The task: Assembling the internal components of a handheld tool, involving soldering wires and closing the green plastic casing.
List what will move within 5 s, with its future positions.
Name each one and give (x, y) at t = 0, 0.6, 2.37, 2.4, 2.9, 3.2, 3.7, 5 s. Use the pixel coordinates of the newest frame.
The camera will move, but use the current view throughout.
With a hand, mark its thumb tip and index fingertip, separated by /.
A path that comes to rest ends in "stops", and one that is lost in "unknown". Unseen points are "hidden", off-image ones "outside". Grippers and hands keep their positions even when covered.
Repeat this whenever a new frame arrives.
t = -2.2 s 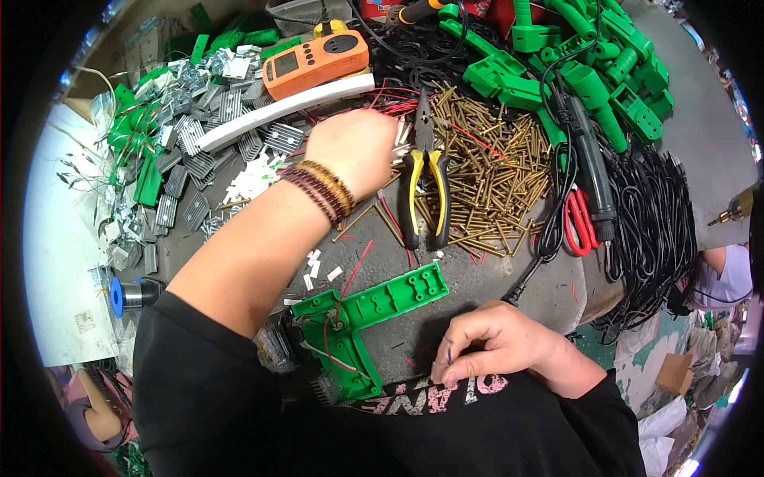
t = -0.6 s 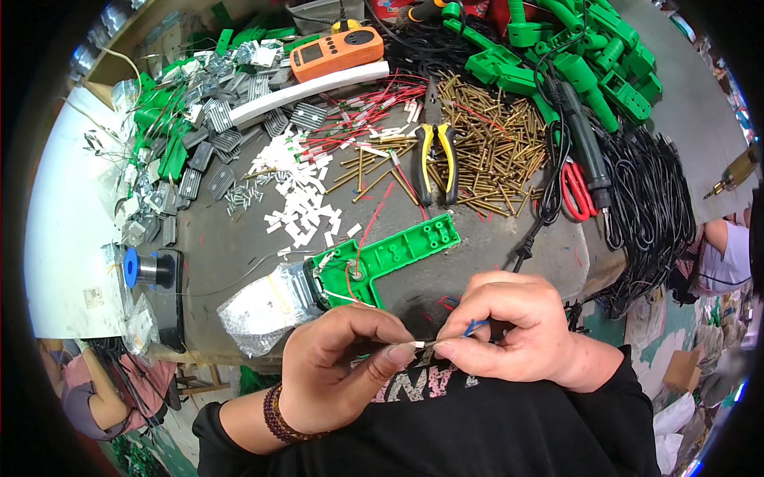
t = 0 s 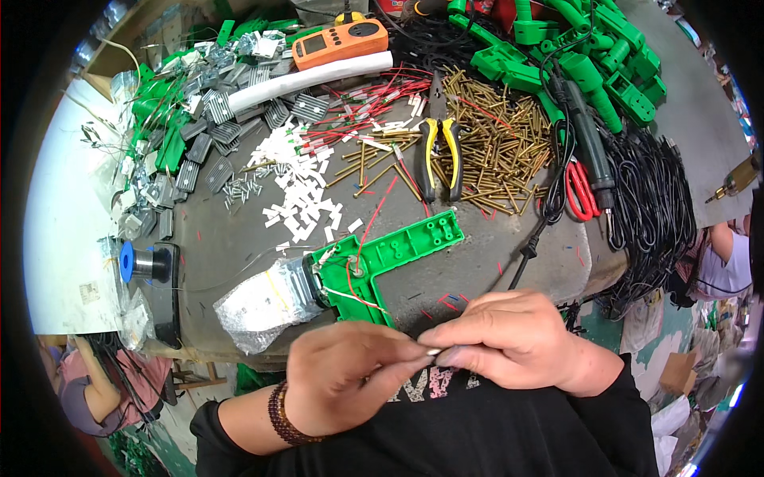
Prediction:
black power cord: (530, 248) (518, 252) (477, 242) (475, 243) (475, 235) (479, 236) (482, 235) (508, 196)
small white insulating sleeve: (432, 352) (426, 366) hidden hidden hidden hidden hidden (403, 297)
left hand: (410, 356)/(406, 346) (396, 380)/(400, 367) (357, 288)/(355, 271) (356, 287)/(354, 270) (369, 307)/(368, 297) (373, 318)/(373, 307) (371, 313)/(366, 303) (376, 244)/(376, 231)
right hand: (442, 361)/(429, 337) (438, 368)/(442, 357) (402, 305)/(403, 295) (406, 310)/(404, 300) (399, 307)/(405, 295) (400, 292)/(404, 283) (405, 307)/(395, 289) (399, 247)/(404, 237)

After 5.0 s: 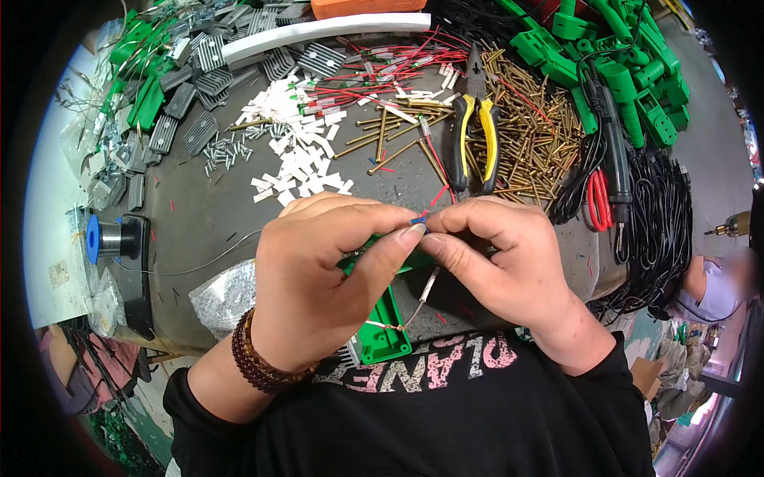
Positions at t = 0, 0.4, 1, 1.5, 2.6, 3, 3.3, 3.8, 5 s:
small white insulating sleeve: hidden hidden hidden hidden hidden hidden (506, 227) (477, 247) hidden
left hand: (401, 240)/(403, 225) (409, 244)/(416, 229) (413, 258)/(423, 240) (416, 264)/(429, 245) (427, 270)/(437, 251) (430, 267)/(432, 257) (424, 267)/(430, 257) (424, 264)/(425, 255) (420, 273)/(403, 222)
right hand: (427, 246)/(432, 233) (427, 253)/(434, 240) (438, 241)/(465, 235) (447, 267)/(469, 242) (369, 121)/(383, 120) (367, 112)/(367, 104) (508, 236)/(507, 220) (475, 260)/(470, 239) (456, 274)/(432, 258)

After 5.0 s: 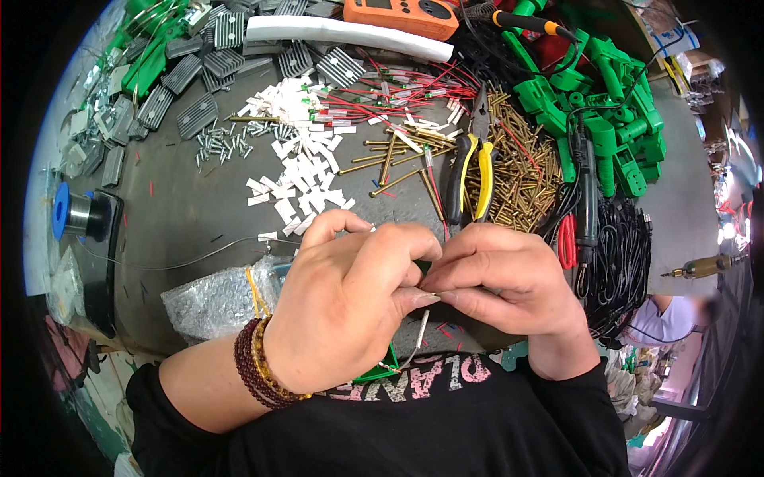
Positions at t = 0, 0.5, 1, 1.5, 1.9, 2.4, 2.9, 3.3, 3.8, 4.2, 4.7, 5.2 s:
black and yellow soldering iron: (511, 20) (511, 20) (511, 20) (511, 20) (511, 20) (511, 20) (502, 9) (514, 69) (516, 238) (509, 224) (502, 217) (519, 232)
strand of solder wire: (210, 255) (210, 255) (210, 255) (210, 255) (210, 255) (210, 255) (286, 240) (252, 186) (309, 306) (319, 289) (303, 278) hidden
left hand: (416, 298)/(416, 250) (431, 299)/(425, 288) (425, 300)/(422, 294) (424, 299)/(423, 291) (428, 304)/(423, 297) (301, 356)/(280, 247) (262, 242)/(252, 231) (228, 202)/(215, 200) (292, 304)/(266, 297) (294, 282)/(276, 273) (279, 271)/(267, 261) unknown
right hand: (449, 300)/(432, 285) (462, 290)/(468, 284) (476, 289)/(481, 274) (449, 284)/(464, 283) (469, 290)/(469, 277) (552, 261)/(533, 269) (499, 52)/outside outside/(579, 2) (592, 196)/(564, 182) (590, 197)/(563, 177) (586, 194)/(559, 168) (584, 212)/(564, 190)

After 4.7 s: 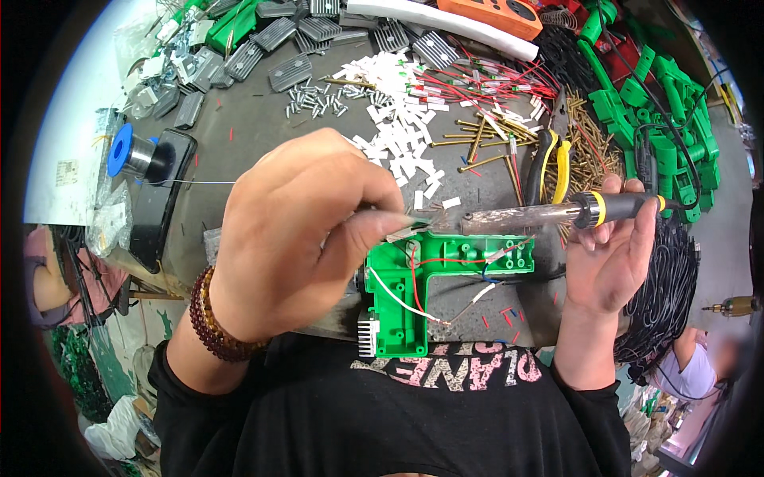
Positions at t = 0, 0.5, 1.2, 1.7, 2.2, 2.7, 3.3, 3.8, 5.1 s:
black and yellow soldering iron: (585, 210) (602, 234) (592, 262) (596, 268) (597, 266) (584, 264) (581, 264) (630, 243) (625, 236)
strand of solder wire: (420, 222) hidden hidden hidden (211, 332) (218, 312) (229, 313) (502, 211) (504, 222)
right hand: (653, 203)/(633, 176) (649, 223)/(634, 199) (643, 217)/(618, 201) (641, 222)/(622, 205) (636, 211)/(614, 201) (633, 209)/(607, 196) (635, 210)/(605, 197) (665, 227)/(650, 208) (664, 227)/(647, 207)

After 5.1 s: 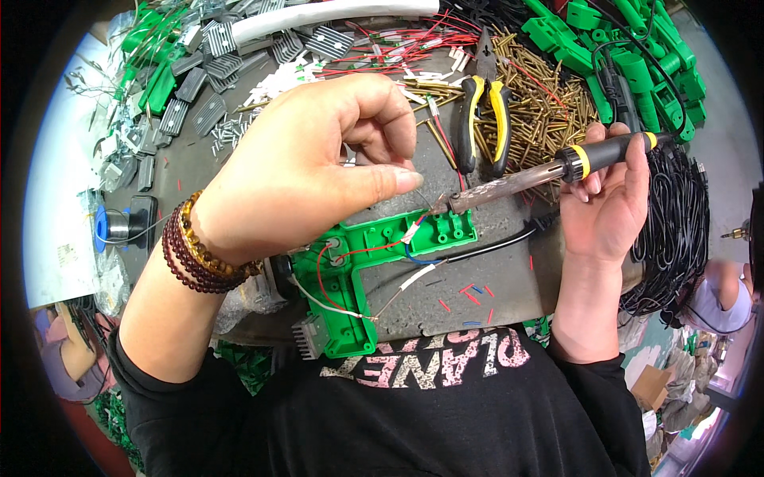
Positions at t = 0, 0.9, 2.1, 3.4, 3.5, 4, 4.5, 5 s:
green plastic tool casing with bubble-wrapped head: (346, 262) (346, 262) (346, 262) (344, 243) (339, 245) (342, 246) (334, 249) (334, 265)
small white insulating sleeve: (417, 277) (417, 277) (410, 268) (359, 236) (363, 241) stops
black and yellow soldering iron: (573, 163) outside stops
strand of solder wire: (427, 191) (180, 192) stops
grey ribbed plate: (210, 114) (210, 114) (210, 114) (210, 114) (210, 114) (210, 114) (210, 114) (198, 99)
left hand: (407, 185)/(393, 154) (324, 335)/(330, 324) (342, 308)/(343, 300) (313, 282)/(308, 252) (296, 307)/(282, 257) (287, 298)/(299, 280) (279, 311)/(286, 262) (199, 128)/(201, 80)
right hand: (642, 143)/(614, 124) outside (419, 283)/(431, 260) (365, 301)/(335, 278) (353, 296)/(322, 270) (373, 321)/(377, 308) (374, 310)/(343, 279) (415, 351)/(377, 333)

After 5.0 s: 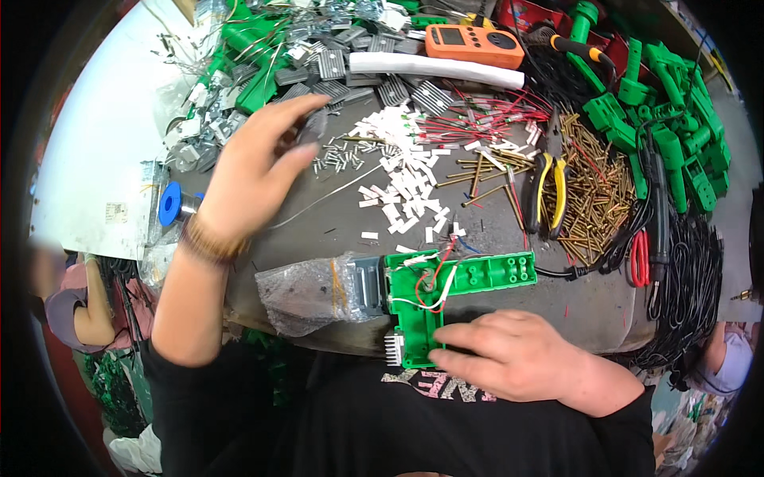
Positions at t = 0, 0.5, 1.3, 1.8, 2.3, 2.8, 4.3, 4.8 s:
grey ribbed plate: (313, 125) (277, 216) stops
thin metal rod: hidden hidden hidden hidden (500, 310) (469, 309) hidden hidden
left hand: (309, 152)/(317, 108) (285, 230)/(275, 190) outside (318, 319)/(333, 314) (350, 336)/(346, 270) (359, 331)/(341, 298) (365, 317)/(382, 282) (368, 317)/(390, 285)
right hand: (468, 372)/(443, 353) (431, 378)/(421, 339) (459, 373)/(446, 357) (491, 393)/(455, 360) (558, 328)/(526, 309) (542, 321)/(505, 297) (432, 330)/(413, 290) (452, 365)/(431, 325)

